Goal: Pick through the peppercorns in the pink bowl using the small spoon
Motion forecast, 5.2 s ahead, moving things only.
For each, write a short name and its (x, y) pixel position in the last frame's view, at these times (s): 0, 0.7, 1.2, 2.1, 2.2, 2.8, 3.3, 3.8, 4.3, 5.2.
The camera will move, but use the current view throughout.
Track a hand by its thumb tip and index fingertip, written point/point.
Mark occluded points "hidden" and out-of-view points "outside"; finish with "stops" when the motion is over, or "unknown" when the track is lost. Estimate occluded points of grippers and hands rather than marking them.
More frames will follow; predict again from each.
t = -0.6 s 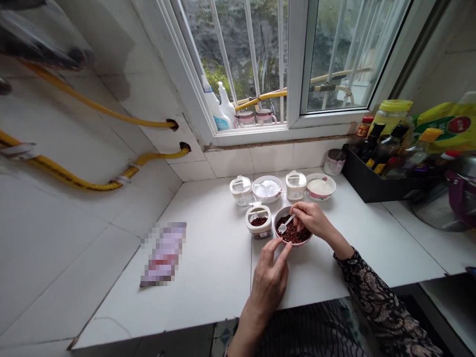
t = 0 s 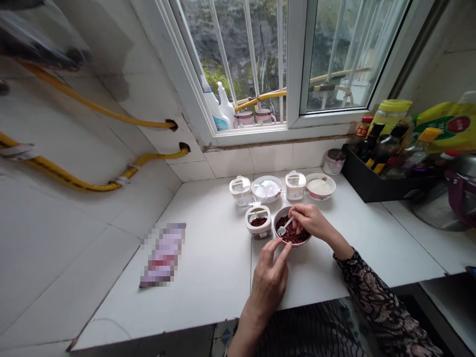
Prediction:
small white plastic spoon: (286, 225) (287, 219) (271, 213) (292, 219) (292, 219) (289, 224) (291, 221) (279, 208) (286, 212) (289, 219)
right hand: (290, 213)/(290, 219) (291, 204)/(293, 210) (284, 207)/(278, 211) (296, 205)/(296, 212) (296, 205)/(296, 212) (292, 213)/(293, 219) (294, 207)/(295, 214) (289, 199)/(286, 203) (294, 200)/(292, 207) (293, 207)/(293, 213)

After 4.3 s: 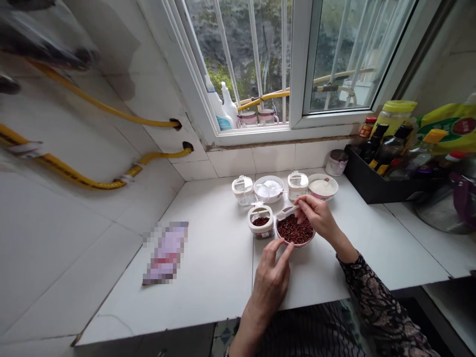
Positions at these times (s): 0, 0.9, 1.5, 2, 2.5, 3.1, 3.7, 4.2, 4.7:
small white plastic spoon: (288, 212) (290, 220) (285, 206) (287, 208) (290, 222) (292, 220) (291, 215) (271, 213) (287, 221)
right hand: (296, 201)/(294, 207) (295, 208)/(295, 214) (296, 196)/(294, 200) (300, 200)/(294, 204) (296, 210)/(293, 215) (297, 208)/(294, 215) (298, 203)/(297, 207) (281, 215)/(275, 217) (293, 210)/(290, 216)

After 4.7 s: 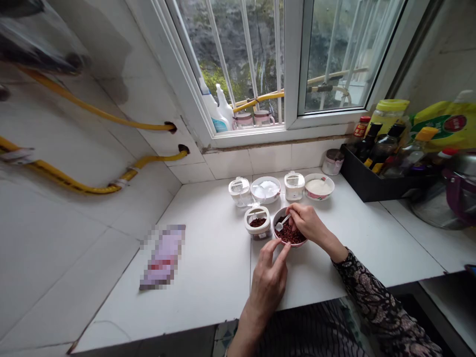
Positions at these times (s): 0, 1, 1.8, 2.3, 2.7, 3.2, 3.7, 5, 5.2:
small white plastic spoon: (284, 221) (287, 219) (289, 214) (289, 216) (285, 207) (285, 212) (286, 220) (274, 206) (291, 216)
right hand: (290, 211)/(287, 216) (294, 208)/(291, 214) (295, 202)/(294, 206) (294, 205)/(292, 209) (295, 195)/(294, 200) (294, 202)/(292, 207) (292, 208)/(292, 213) (289, 204)/(282, 206) (296, 203)/(295, 208)

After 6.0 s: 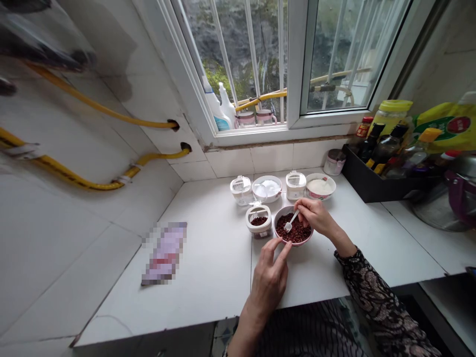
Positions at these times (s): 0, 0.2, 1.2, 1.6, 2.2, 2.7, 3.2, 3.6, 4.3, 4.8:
small white plastic spoon: (292, 220) (292, 220) (276, 210) (288, 227) (291, 221) (291, 221) (291, 220) (276, 207) (286, 225) (289, 220)
right hand: (297, 206)/(295, 211) (296, 206)/(294, 212) (291, 205)/(285, 207) (291, 214)/(291, 220) (295, 208)/(293, 213) (296, 207)/(294, 213) (297, 206)/(295, 210) (289, 201)/(283, 202) (290, 211)/(288, 218) (295, 208)/(293, 212)

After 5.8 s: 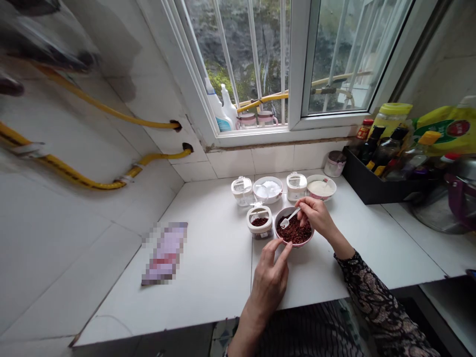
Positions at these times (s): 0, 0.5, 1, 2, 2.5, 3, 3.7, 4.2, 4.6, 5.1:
small white plastic spoon: (290, 217) (271, 213) (288, 220) (289, 217) (270, 214) (286, 222) (286, 225) (288, 223) (288, 222) (288, 216)
right hand: (297, 203)/(295, 208) (280, 213)/(274, 215) (295, 208)/(291, 214) (296, 204)/(296, 207) (281, 213)/(274, 215) (293, 211)/(289, 217) (292, 214)/(289, 219) (294, 212)/(291, 217) (295, 211)/(293, 214) (296, 204)/(295, 208)

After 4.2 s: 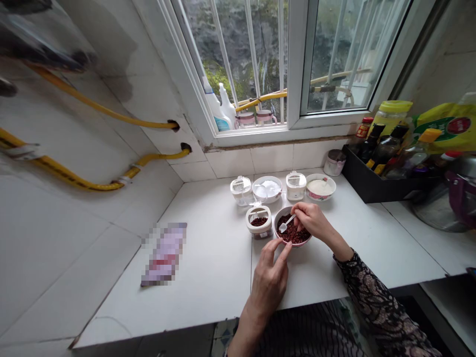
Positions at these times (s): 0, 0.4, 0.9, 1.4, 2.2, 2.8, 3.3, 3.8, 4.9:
small white plastic spoon: (288, 222) (288, 221) (288, 216) (273, 212) (286, 220) (286, 219) (286, 222) (287, 221) (284, 209)
right hand: (293, 212)/(291, 216) (295, 210)/(292, 213) (295, 203)/(295, 207) (287, 209)/(280, 212) (293, 210)/(290, 216) (294, 210)/(290, 214) (292, 211)/(289, 215) (295, 210)/(293, 213) (296, 203)/(291, 207)

